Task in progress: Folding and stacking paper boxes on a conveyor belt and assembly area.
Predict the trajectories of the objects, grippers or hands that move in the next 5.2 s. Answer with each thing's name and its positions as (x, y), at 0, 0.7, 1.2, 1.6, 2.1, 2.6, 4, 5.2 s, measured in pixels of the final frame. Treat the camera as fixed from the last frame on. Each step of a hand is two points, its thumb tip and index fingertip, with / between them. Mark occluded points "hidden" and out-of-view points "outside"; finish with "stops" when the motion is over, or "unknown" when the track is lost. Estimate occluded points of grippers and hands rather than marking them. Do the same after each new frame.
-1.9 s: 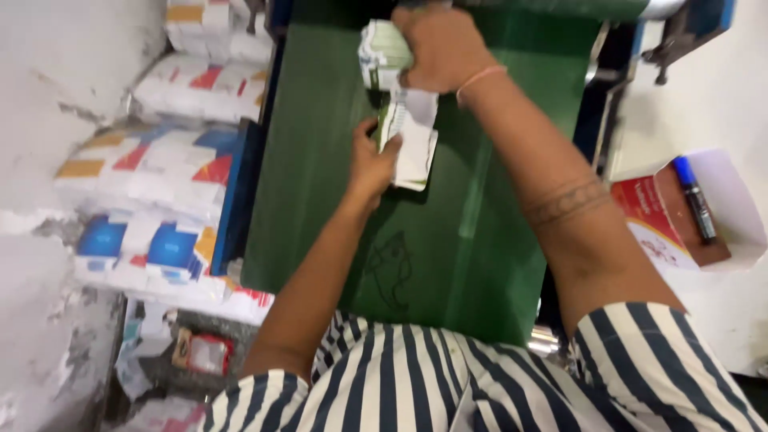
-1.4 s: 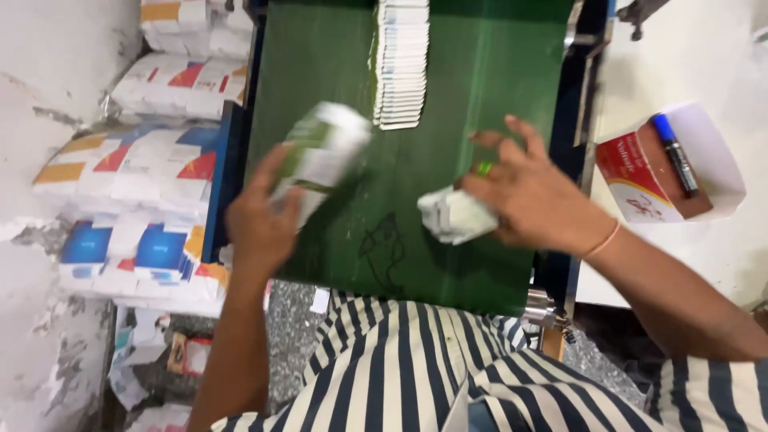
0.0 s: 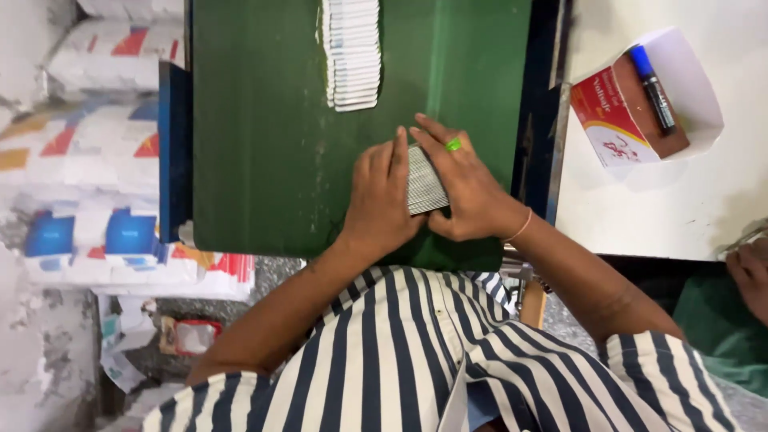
stack of flat green-and-white cartons: (424, 180) (697, 221) (725, 208) (716, 207) (724, 203) (736, 198) stops
stack of flat green-and-white cartons: hidden hidden (362, 103) (358, 100) (359, 118) (353, 117) (437, 13) (504, 169)
left hand: (428, 205)/(395, 130) (195, 159)/(206, 185) (397, 131)/(315, 84) (375, 139)/(308, 81) (374, 155)/(307, 86) (354, 115)/(309, 100) outside (485, 196)/(513, 114)
right hand: (433, 214)/(414, 133) (665, 254)/(691, 228) (730, 224)/(724, 216) (699, 229)/(700, 220) (710, 234)/(713, 234) (529, 174)/(557, 156) (434, 79)/outside (488, 192)/(522, 140)

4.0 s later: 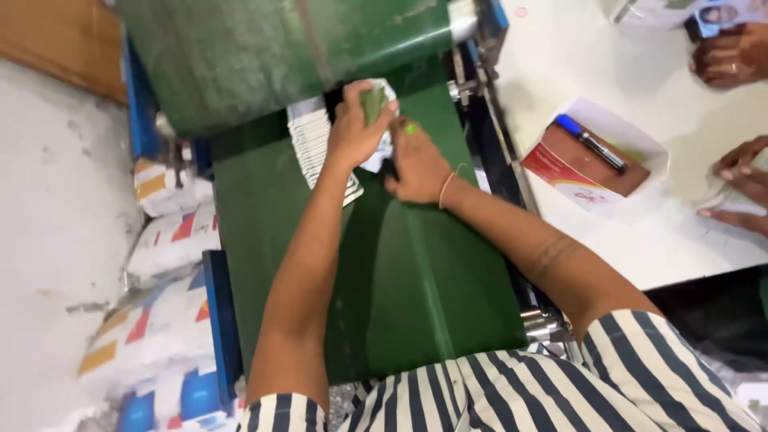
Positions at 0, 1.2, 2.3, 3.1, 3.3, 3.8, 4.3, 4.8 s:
stack of flat green-and-white cartons: (377, 124) (459, 218) (466, 246) (472, 330) (480, 330) (481, 326) (497, 287) (482, 275)
left hand: (396, 107)/(369, 71) (458, 244)/(451, 175) (464, 268)/(455, 199) (470, 301)/(470, 297) (471, 300)/(474, 297) (447, 291)/(457, 297) (378, 222)/(379, 226) (460, 275)/(477, 234)
right hand: (390, 166)/(394, 109) (451, 240)/(462, 192) (462, 273)/(469, 230) (518, 345)/(461, 305) (521, 346)/(469, 312) (507, 337)/(465, 310) (516, 296)/(486, 270) (480, 304)/(480, 255)

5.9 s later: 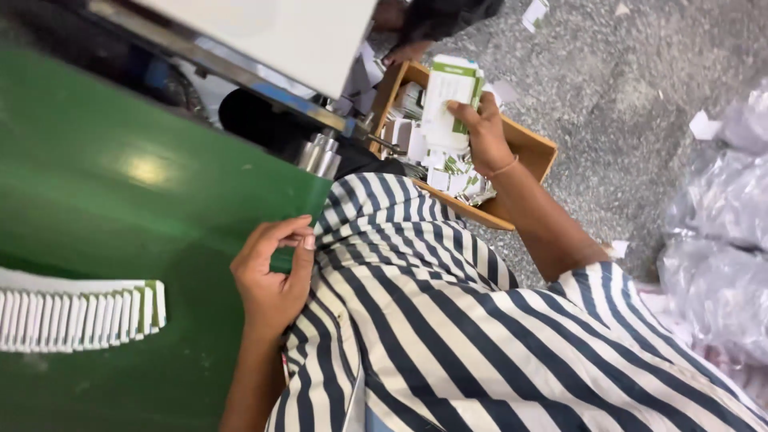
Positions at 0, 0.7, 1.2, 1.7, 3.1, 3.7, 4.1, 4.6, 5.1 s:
stack of flat green-and-white cartons: hidden hidden (75, 294) (75, 322) (41, 370) outside outside outside outside
left hand: (308, 234)/(304, 218) (257, 251)/(250, 237) (100, 354)/(54, 349) (97, 345)/(54, 340) (105, 370)/(8, 379) outside outside outside outside
right hand: (452, 111)/(455, 97) (447, 100)/(465, 93) (165, 259)/(146, 218) (94, 326)/(73, 291) (78, 373)/(16, 370) outside outside outside outside

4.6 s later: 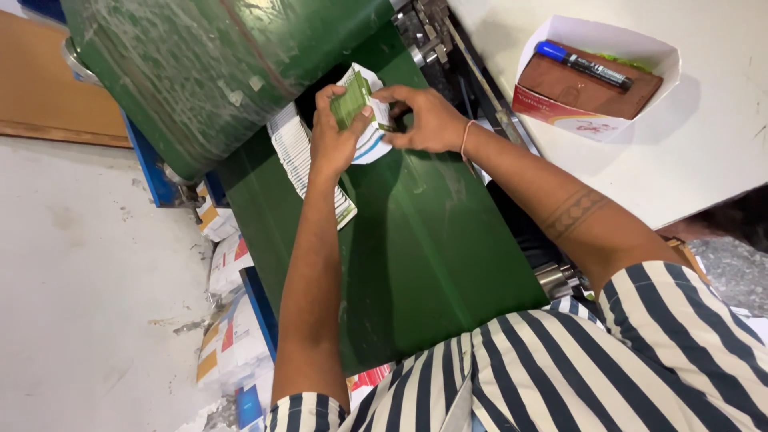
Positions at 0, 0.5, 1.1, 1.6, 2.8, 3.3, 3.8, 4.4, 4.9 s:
stack of flat green-and-white cartons: (361, 113) (369, 120) (378, 114) (369, 99) (361, 87) (346, 70) outside (717, 111) (676, 144)
stack of flat green-and-white cartons: hidden hidden hidden hidden hidden hidden (321, 221) (326, 250) (336, 256)
left hand: (369, 112)/(341, 90) (371, 120)/(346, 101) (377, 119)/(351, 103) (379, 90)/(346, 84) (380, 87)/(349, 84) (349, 70)/(354, 48) (356, 254)/(318, 242) (359, 287)/(293, 271) (346, 282)/(300, 266)
right hand: (387, 143)/(374, 95) (385, 147)/(381, 65) (389, 145)/(390, 80) (389, 108)/(384, 73) (370, 134)/(376, 63) (349, 97)/(366, 58) outside (699, 117)/(750, 116) (536, 117)/(542, 93)

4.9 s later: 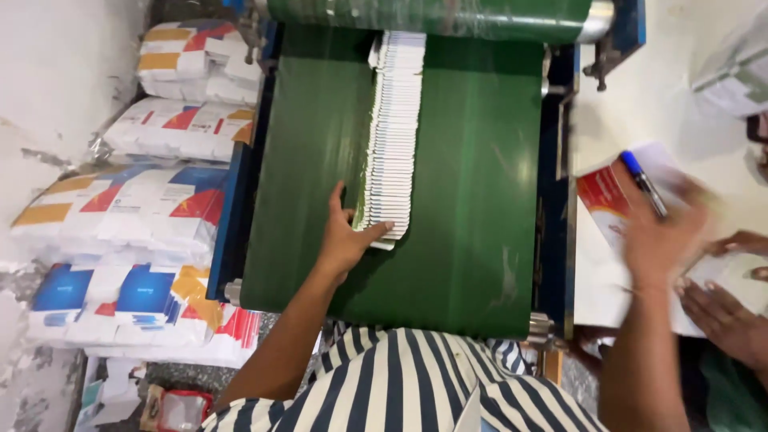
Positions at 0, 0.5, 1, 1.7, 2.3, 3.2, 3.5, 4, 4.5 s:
stack of flat green-and-white cartons: (388, 198) (377, 161) (382, 192) (509, 100) (524, 114) (532, 122) (532, 121) (529, 94) (548, 64)
left hand: (389, 227)/(339, 185) (374, 161)/(353, 152) (379, 224)/(359, 179) (507, 101)/(490, 51) (495, 106)/(498, 61) (506, 112)/(500, 71) (511, 120)/(495, 76) (526, 100)/(513, 56) (524, 72)/(524, 50)
right hand: (636, 196)/(649, 182) (378, 132)/(380, 96) (390, 220)/(394, 187) (485, 141)/(516, 101) (506, 146)/(528, 106) (518, 127)/(534, 106) (513, 134)/(534, 107) (473, 139)/(523, 85) (497, 79)/(540, 75)

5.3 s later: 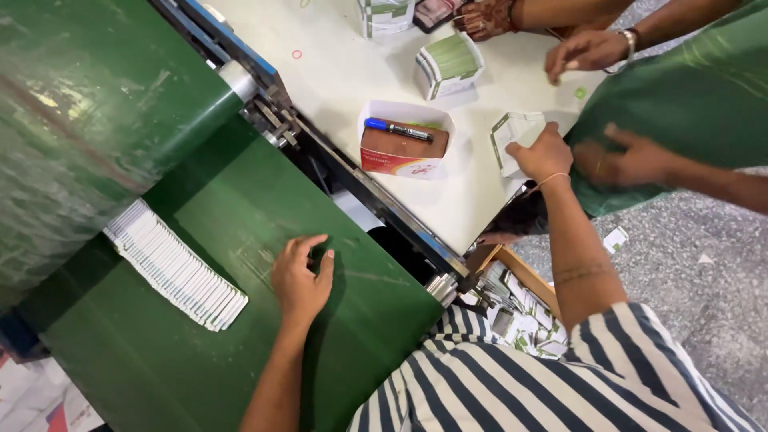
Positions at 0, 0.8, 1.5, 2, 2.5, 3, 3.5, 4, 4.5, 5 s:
stack of flat green-and-white cartons: (517, 142) (488, 144) (491, 199) hidden hidden hidden hidden hidden hidden hidden
stack of flat green-and-white cartons: (198, 292) (198, 292) (196, 324) (210, 319) (218, 322) (228, 327) (221, 341) (206, 339) (189, 318) (213, 187)
left hand: (331, 251)/(324, 236) (222, 332)/(201, 333) (195, 341)/(164, 334) (196, 338)/(162, 329) (205, 342)/(170, 334) (216, 345)/(180, 339) (217, 358)/(184, 361) (188, 354)/(169, 354) (175, 334)/(150, 329) (239, 240)/(193, 199)
right hand: (510, 148)/(551, 129) (484, 149)/(501, 150) (212, 340)/(214, 322) (230, 333)/(226, 307) (238, 340)/(231, 314) (249, 346)/(242, 320) (252, 387)/(232, 328) (129, 330)/(92, 296) (165, 330)/(135, 309) (242, 222)/(234, 184)

